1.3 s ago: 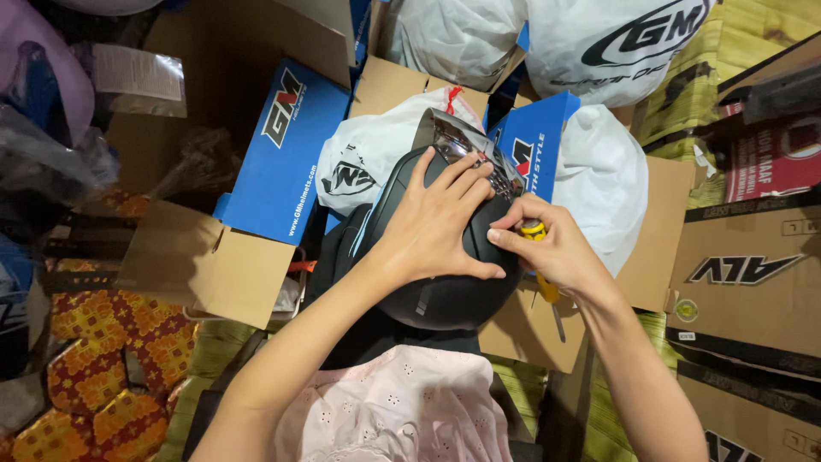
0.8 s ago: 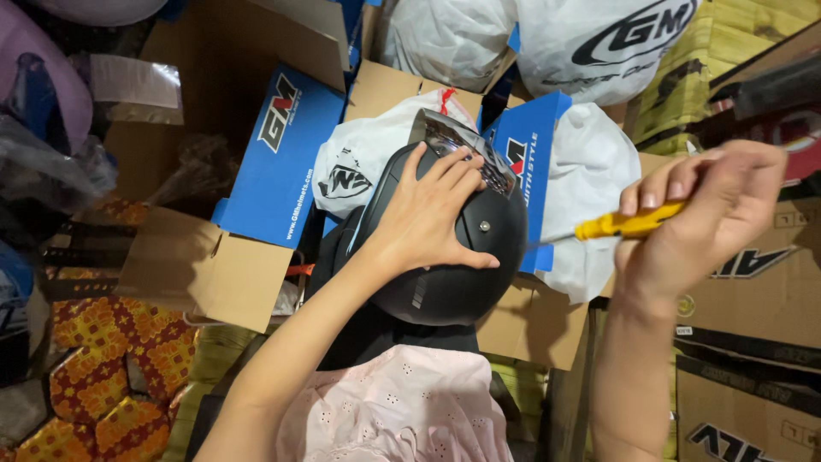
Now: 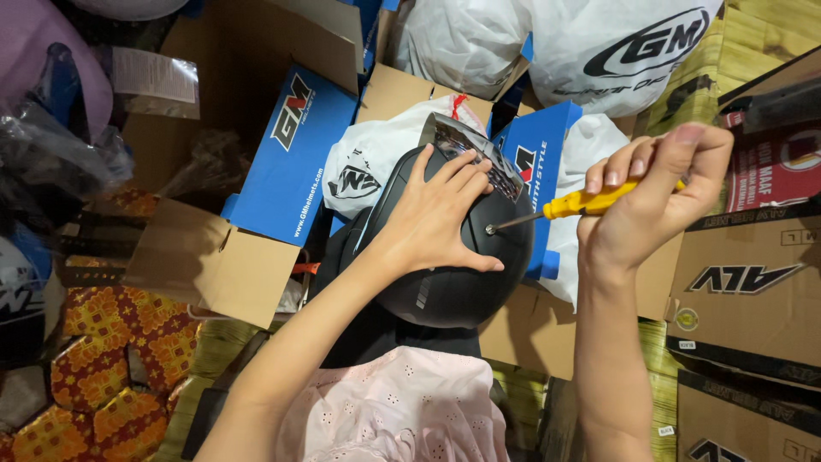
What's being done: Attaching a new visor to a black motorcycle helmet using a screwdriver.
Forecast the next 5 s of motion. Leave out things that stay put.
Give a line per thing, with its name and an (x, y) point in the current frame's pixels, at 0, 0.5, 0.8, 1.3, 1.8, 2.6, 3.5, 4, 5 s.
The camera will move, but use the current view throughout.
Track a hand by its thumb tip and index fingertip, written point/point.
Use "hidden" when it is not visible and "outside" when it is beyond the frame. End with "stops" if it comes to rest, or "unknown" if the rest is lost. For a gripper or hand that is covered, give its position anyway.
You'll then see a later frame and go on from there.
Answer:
yellow-handled screwdriver: (580, 204) (567, 194) (562, 206) (558, 200) (545, 203) (559, 184) (550, 190) (547, 191) (558, 194)
left hand: (502, 278)/(487, 196) (502, 271)/(487, 192) (501, 270)/(487, 191) (501, 270)/(488, 179) (498, 273)/(486, 183) (499, 268)/(484, 181) (505, 266)/(476, 177) (501, 266)/(474, 179) (509, 267)/(482, 192)
right hand: (689, 138)/(668, 159) (611, 188)/(608, 172) (578, 216)/(558, 189) (570, 183)/(611, 175) (570, 220)/(548, 174) (586, 185)/(609, 100) (566, 158)/(598, 150) (537, 148)/(601, 169) (606, 174)/(582, 127)

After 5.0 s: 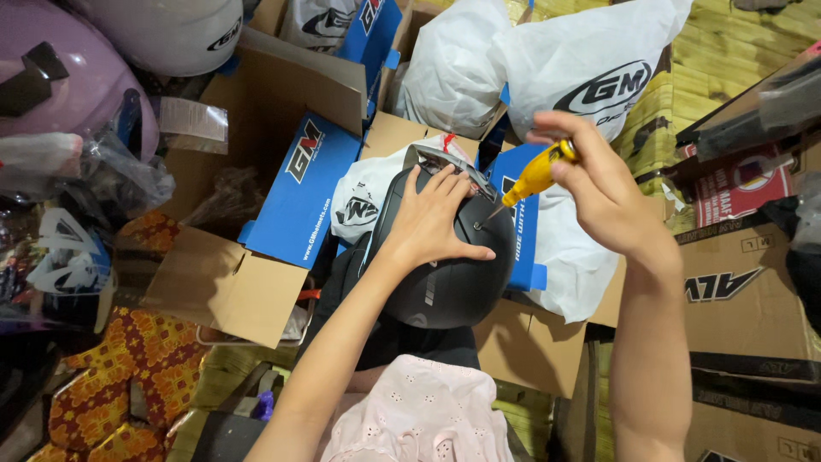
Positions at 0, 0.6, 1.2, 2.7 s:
right hand: (559, 166)/(538, 133) (541, 148)/(561, 158) (508, 159)/(577, 171) (512, 163)/(571, 165)

